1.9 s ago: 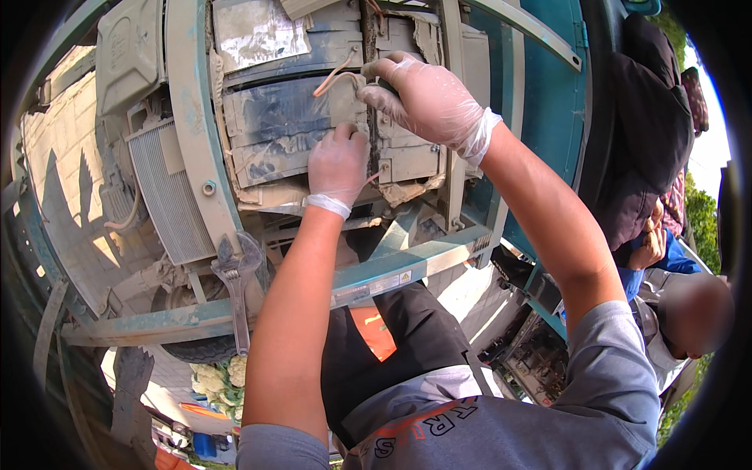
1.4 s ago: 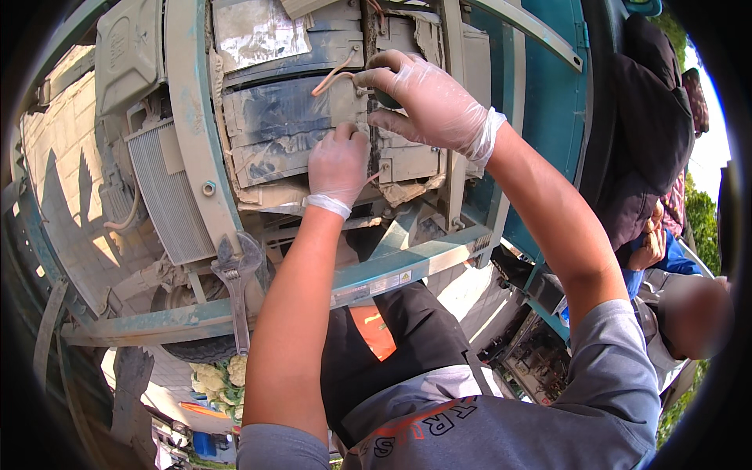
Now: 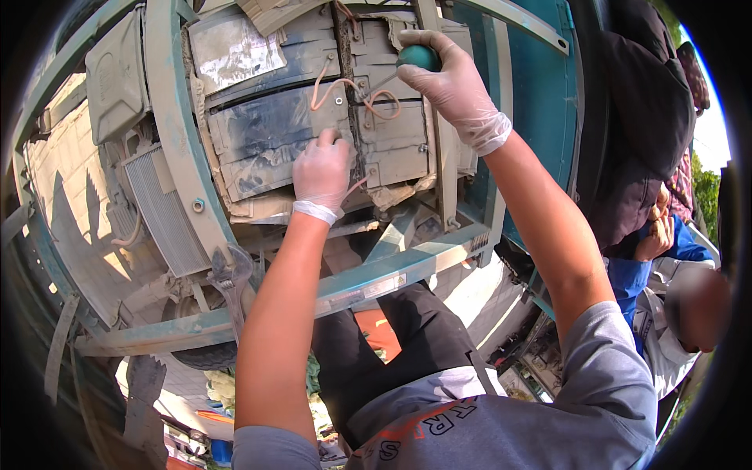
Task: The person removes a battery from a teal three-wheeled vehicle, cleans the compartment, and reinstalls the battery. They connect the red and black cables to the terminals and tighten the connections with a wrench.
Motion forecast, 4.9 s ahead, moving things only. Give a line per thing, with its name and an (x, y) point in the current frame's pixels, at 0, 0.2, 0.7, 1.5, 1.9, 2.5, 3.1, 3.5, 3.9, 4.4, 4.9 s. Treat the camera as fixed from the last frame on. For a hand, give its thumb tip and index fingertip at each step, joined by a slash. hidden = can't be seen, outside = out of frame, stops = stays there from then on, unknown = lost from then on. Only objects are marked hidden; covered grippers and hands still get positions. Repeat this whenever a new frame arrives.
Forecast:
screwdriver with green ball handle: (414, 59) (384, 48) (391, 50) (382, 32) stops
red battery cable: (356, 186) (356, 186) (356, 186) (360, 182) (355, 174) (433, 196) (415, 169) stops
left hand: (349, 154)/(345, 146) (349, 152)/(343, 146) (345, 157)/(344, 143) (343, 155)/(331, 152) (296, 134)/(290, 132) (391, 170)/(384, 155) (133, 150)/(130, 138) (148, 170)/(146, 162) (189, 53)/(147, 45) (188, 61)/(152, 51) (182, 61)/(145, 52)
right hand: (399, 70)/(397, 40) (376, 58)/(362, 29) (391, 62)/(384, 32) (315, 209)/(314, 193) (329, 188)/(319, 188) (413, 192)/(407, 189) (302, 192)/(306, 182) (275, 148)/(271, 140) (282, 167)/(283, 160) (286, 221)/(303, 220) (279, 165)/(278, 157)

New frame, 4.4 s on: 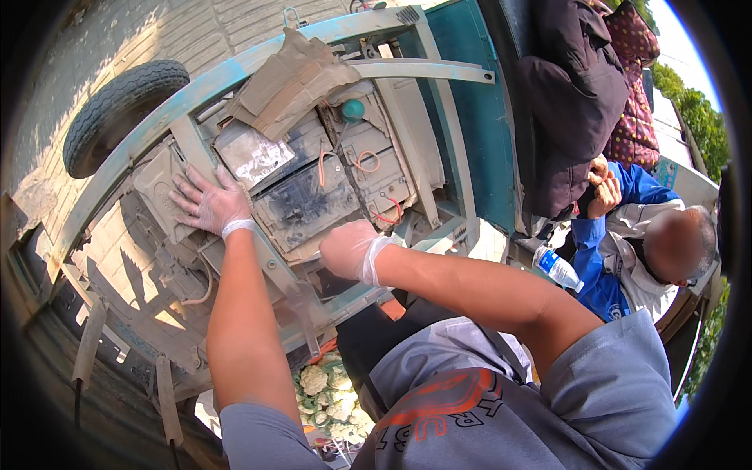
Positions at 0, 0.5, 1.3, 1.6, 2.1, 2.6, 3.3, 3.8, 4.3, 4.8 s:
torn cardboard liner: (308, 250) (308, 250) (308, 250) (308, 250) (332, 241) (341, 251) (341, 251) (341, 251) (315, 251) (337, 238)
left hand: (219, 166)/(185, 165) (214, 167)/(180, 167) (263, 218)/(254, 207) (294, 239)/(300, 234) (300, 234)/(300, 232) (299, 238)/(289, 227) (285, 181)/(282, 185) (298, 196)/(287, 183) (293, 249)/(300, 257) (289, 251)/(285, 250)
right hand: (331, 260)/(339, 256) (307, 218)/(304, 212) (292, 221)/(295, 213) (286, 220)/(292, 214) (300, 212)/(277, 185) (290, 216)/(293, 173) (294, 185)/(295, 177) (298, 190)/(296, 175) (329, 258)/(319, 242) (312, 258)/(299, 246)

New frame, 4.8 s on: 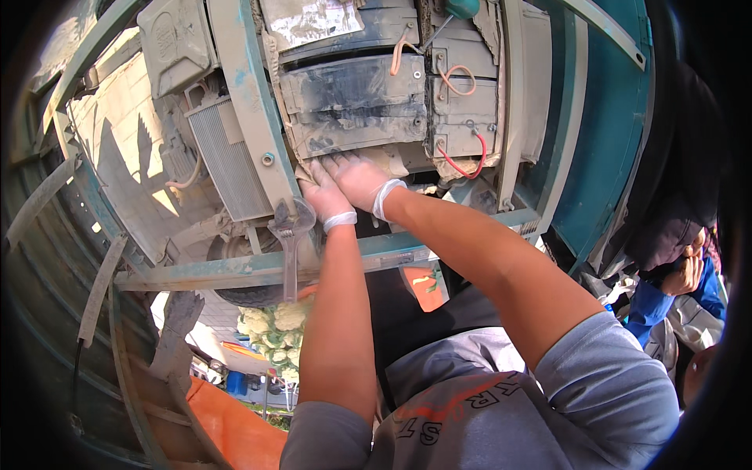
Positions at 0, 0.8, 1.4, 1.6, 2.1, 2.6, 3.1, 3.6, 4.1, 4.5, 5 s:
teal battery with dusty black top: (355, 105) (355, 105) (355, 105) (355, 105) (370, 104) (350, 100) (357, 117) (349, 128) (334, 141) (345, 151) (386, 254)
torn cardboard liner: (378, 164) (385, 163) (331, 177) (382, 180) (356, 165) stops
left hand: (311, 161)/(308, 158) (363, 157)/(357, 152) (373, 152)/(365, 139) (369, 148)/(361, 141) (363, 95)/(351, 85) (366, 93)/(333, 61) (378, 179)/(347, 135) (353, 102)/(336, 74) (356, 67)/(330, 67) (361, 63)/(319, 83) (396, 156)/(348, 178)
right hand: (337, 181)/(327, 161) (352, 193)/(344, 186) (389, 171)/(391, 160) (397, 178)/(398, 178) (401, 103)/(402, 80) (381, 79)/(382, 65) (403, 183)/(421, 147) (412, 178)/(391, 168) (402, 166)/(381, 149) (427, 186)/(399, 164) (478, 265)/(447, 249)

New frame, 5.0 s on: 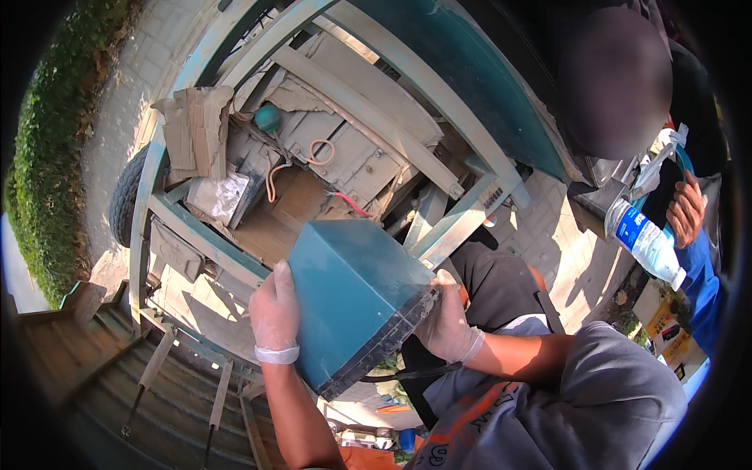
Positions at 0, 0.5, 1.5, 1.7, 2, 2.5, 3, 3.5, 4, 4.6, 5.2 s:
teal battery with dusty black top: (356, 303) (482, 335) (473, 235) (463, 239) (463, 239) (463, 239) (463, 239) (463, 239) (463, 239) hidden hidden
teal battery with carrying strap: hidden hidden (499, 210) (499, 210) (499, 210) (511, 206) (523, 202) (520, 241) (512, 341) (283, 346) (182, 323)
left hand: (279, 263)/(288, 278) (464, 294)/(443, 308) (466, 236)/(455, 225) (455, 323)/(459, 318) (274, 204)/(268, 204) (289, 204)/(288, 199) (488, 331)/(480, 320) (329, 336)/(315, 329) (218, 227)/(188, 228) (205, 211)/(181, 207) (210, 214)/(185, 209)
right hand: (441, 270)/(408, 273) (535, 312)/(510, 308) (509, 233)/(493, 244) (516, 247)/(502, 256) (523, 233)/(516, 233) (508, 186)/(524, 181) (499, 174)/(504, 182) (532, 211)/(537, 217) (575, 350)/(576, 352) (376, 423)/(397, 423) (275, 345)/(291, 339)

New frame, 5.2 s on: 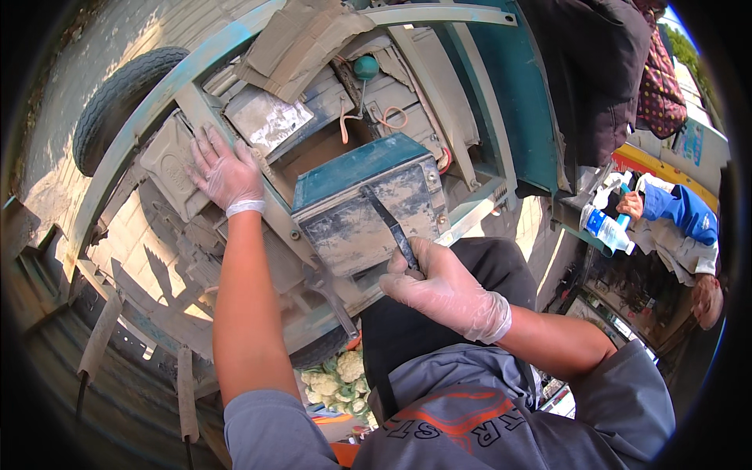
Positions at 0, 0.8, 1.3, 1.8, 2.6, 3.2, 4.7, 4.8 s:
teal battery with carrying strap: (369, 206) (353, 140) (389, 149) (411, 168) (355, 153) (343, 157) (319, 166) (319, 166)
left hand: (238, 141)/(208, 126) (237, 150)/(207, 133) (260, 131)/(230, 124) (323, 102)/(328, 112) (360, 209)/(340, 195) (313, 226)/(284, 213) (351, 121)/(356, 121) (351, 123)/(355, 122)
right hand: (384, 282)/(398, 275) (351, 248)/(358, 241) (371, 275)/(376, 262) (339, 285)/(341, 269) (330, 202)/(332, 199) (332, 209)/(328, 194) (366, 133)/(370, 133) (366, 134)/(365, 132)

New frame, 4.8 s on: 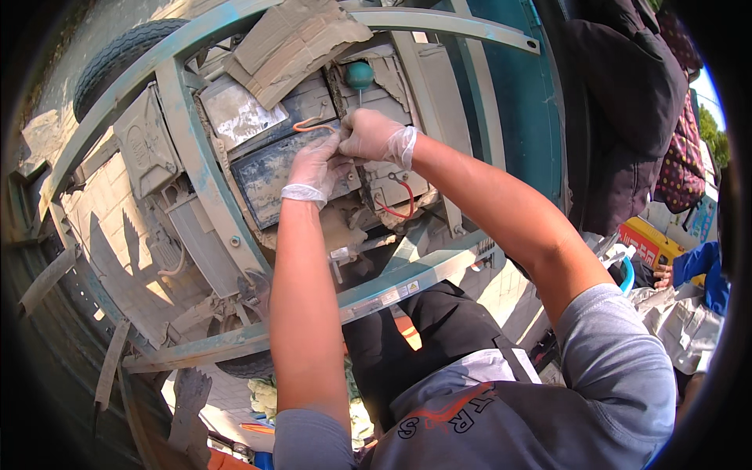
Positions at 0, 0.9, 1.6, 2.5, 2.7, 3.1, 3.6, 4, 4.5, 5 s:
red battery cable: (407, 206) (407, 206) (407, 206) (376, 194) (370, 185) (371, 180) (369, 183) (365, 180) stops
left hand: (332, 134)/(338, 134) (315, 154)/(324, 162) (319, 152)/(327, 157) (325, 130)/(314, 126) (322, 129)/(313, 124) (317, 127)/(308, 124) (318, 126)/(309, 127) (314, 130)/(308, 126) (321, 135)/(319, 131) (314, 134)/(308, 131)
right hand: (343, 149)/(345, 147) (329, 161)/(329, 181) (333, 153)/(341, 167) (368, 192)/(370, 197) (363, 188)/(366, 192) (357, 183)/(359, 181) (352, 184)/(358, 185) (352, 184)/(356, 186) stops

